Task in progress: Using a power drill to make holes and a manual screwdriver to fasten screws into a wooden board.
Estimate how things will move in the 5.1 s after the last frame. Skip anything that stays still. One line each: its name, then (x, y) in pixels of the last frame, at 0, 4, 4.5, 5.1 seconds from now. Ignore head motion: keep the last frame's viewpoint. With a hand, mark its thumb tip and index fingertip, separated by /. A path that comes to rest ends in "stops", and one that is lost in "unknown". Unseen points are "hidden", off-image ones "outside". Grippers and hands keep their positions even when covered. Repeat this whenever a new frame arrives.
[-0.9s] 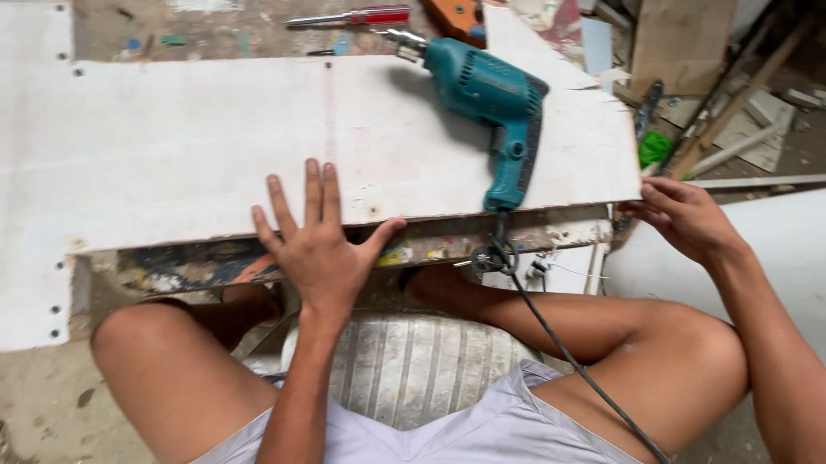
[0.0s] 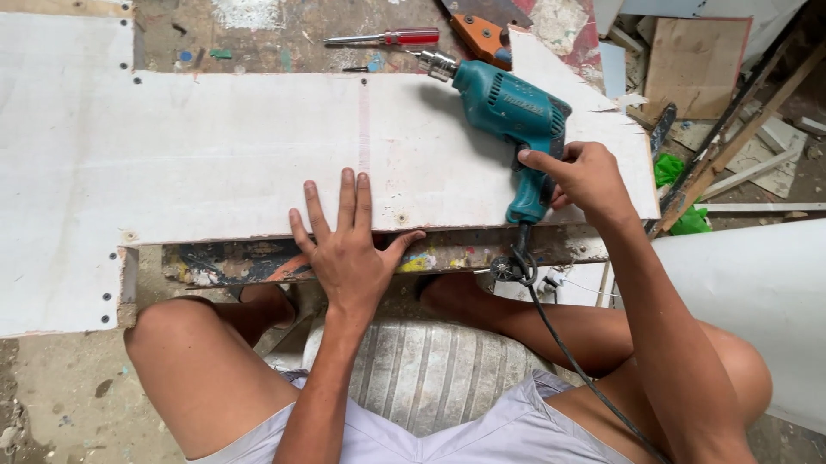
teal power drill: (514, 111) hidden hidden (463, 168)

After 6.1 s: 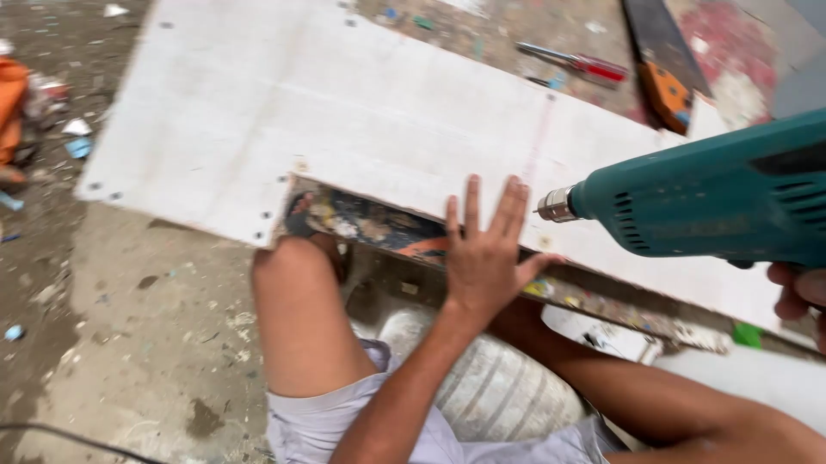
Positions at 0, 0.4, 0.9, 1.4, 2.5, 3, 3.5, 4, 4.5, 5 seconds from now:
teal power drill: (729, 193) (467, 90) (413, 71) (386, 81) (344, 87) (742, 247) outside outside outside (804, 204)
left hand: (564, 261)/(525, 187) (560, 256)/(530, 187) (557, 258)/(521, 184) (558, 258)/(520, 186) (562, 257)/(525, 185) (565, 264)/(531, 192) (586, 269)/(557, 201) (551, 260)/(512, 211) (545, 254)/(545, 194) (547, 257)/(547, 196)
right hand: (684, 253)/(676, 208) (484, 153)/(471, 109) (422, 134)/(416, 83) (392, 140)/(388, 91) (348, 136)/(353, 111) unknown

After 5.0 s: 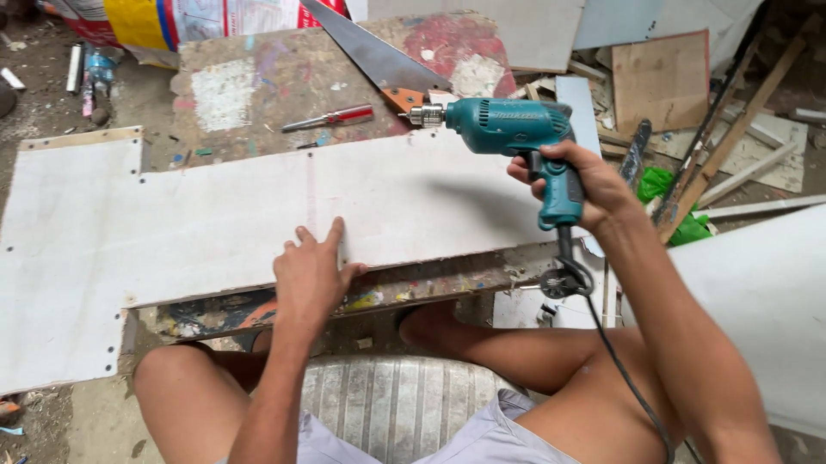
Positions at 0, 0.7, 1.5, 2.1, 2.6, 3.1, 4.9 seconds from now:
teal power drill: (516, 128) (480, 131) (477, 139) stops
left hand: (363, 265)/(339, 219) (358, 264)/(332, 223) (360, 263)/(330, 223) (350, 268)/(314, 235) unknown
right hand: (543, 150)/(524, 151) (502, 152)/(490, 150) (489, 166)/(517, 188) (367, 262)/(351, 248) (378, 273)/(343, 255) (356, 270)/(342, 260) (345, 109)/(338, 104)

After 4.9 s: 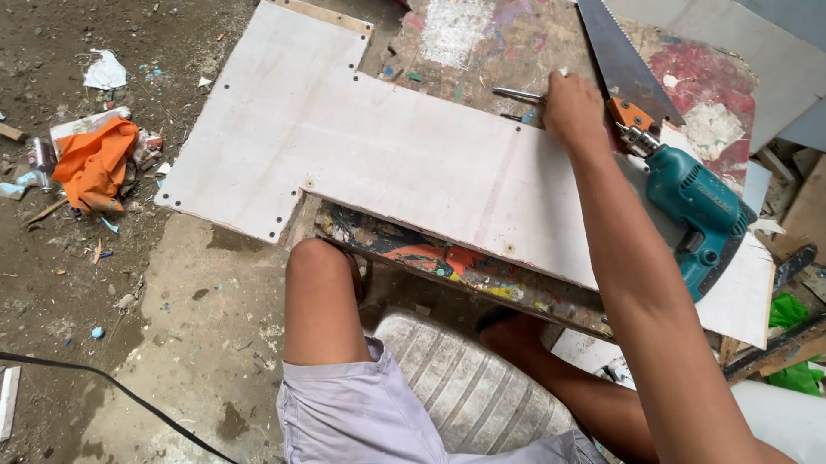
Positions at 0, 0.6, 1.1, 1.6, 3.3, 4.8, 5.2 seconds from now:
red-handled screwdriver: (537, 98) (508, 119) (519, 186) (518, 183) (540, 177) stops
right hand: (560, 102)/(554, 93) (512, 125)/(519, 121) (526, 197)/(528, 188) (527, 198)/(526, 186) (546, 177)/(540, 172) stops

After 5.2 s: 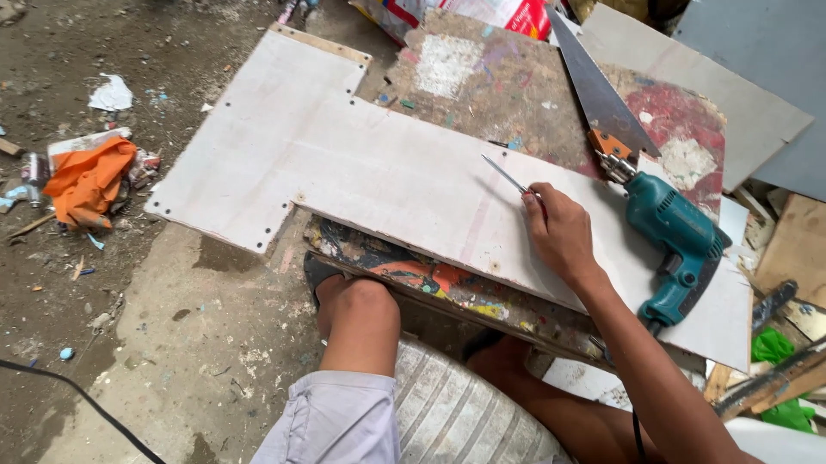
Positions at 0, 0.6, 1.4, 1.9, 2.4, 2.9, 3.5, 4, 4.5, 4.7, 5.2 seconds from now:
red-handled screwdriver: (528, 193) (522, 190) (536, 196) (566, 260) (528, 246) (510, 250) (551, 262) (541, 251) (532, 241) stops
black screw: hidden hidden hidden (533, 263) (511, 253) (493, 256) (494, 250) (491, 251) hidden hidden hidden
black screw: hidden hidden (465, 192) (495, 205) stops
right hand: (533, 193)/(528, 192) (528, 196)/(526, 192) (545, 203)/(540, 199) (540, 278)/(536, 271) (518, 261)/(511, 259) (509, 265)/(504, 262) (561, 274)/(559, 267) (547, 261)/(551, 248) (561, 259)/(550, 235) (567, 264)/(558, 239) (568, 260)/(559, 239)

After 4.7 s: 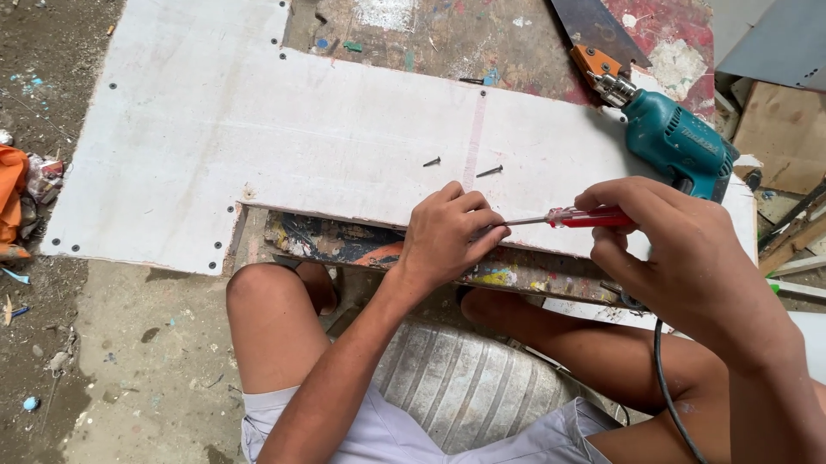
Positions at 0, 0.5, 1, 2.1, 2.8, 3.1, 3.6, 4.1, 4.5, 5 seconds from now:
black screw: (432, 161) (432, 161) (432, 161) (432, 161) (352, 175) (315, 181) (249, 193) (248, 194) hidden hidden
left hand: (505, 229)/(493, 227) (507, 231)/(495, 228) (504, 228)/(499, 227) (524, 238)/(526, 217) (433, 170)/(440, 163) (242, 152)/(233, 137) (242, 176)/(230, 166) (238, 175)/(232, 174) (237, 178)/(225, 177) (250, 183)/(232, 179)
right hand: (601, 237)/(587, 209) (602, 233)/(589, 210) (584, 237)/(585, 206) (569, 191)/(629, 213) (589, 196)/(603, 175) (611, 208)/(612, 179) (607, 205)/(608, 182) (604, 209)/(608, 187) (605, 211)/(609, 186) (602, 213)/(606, 179)

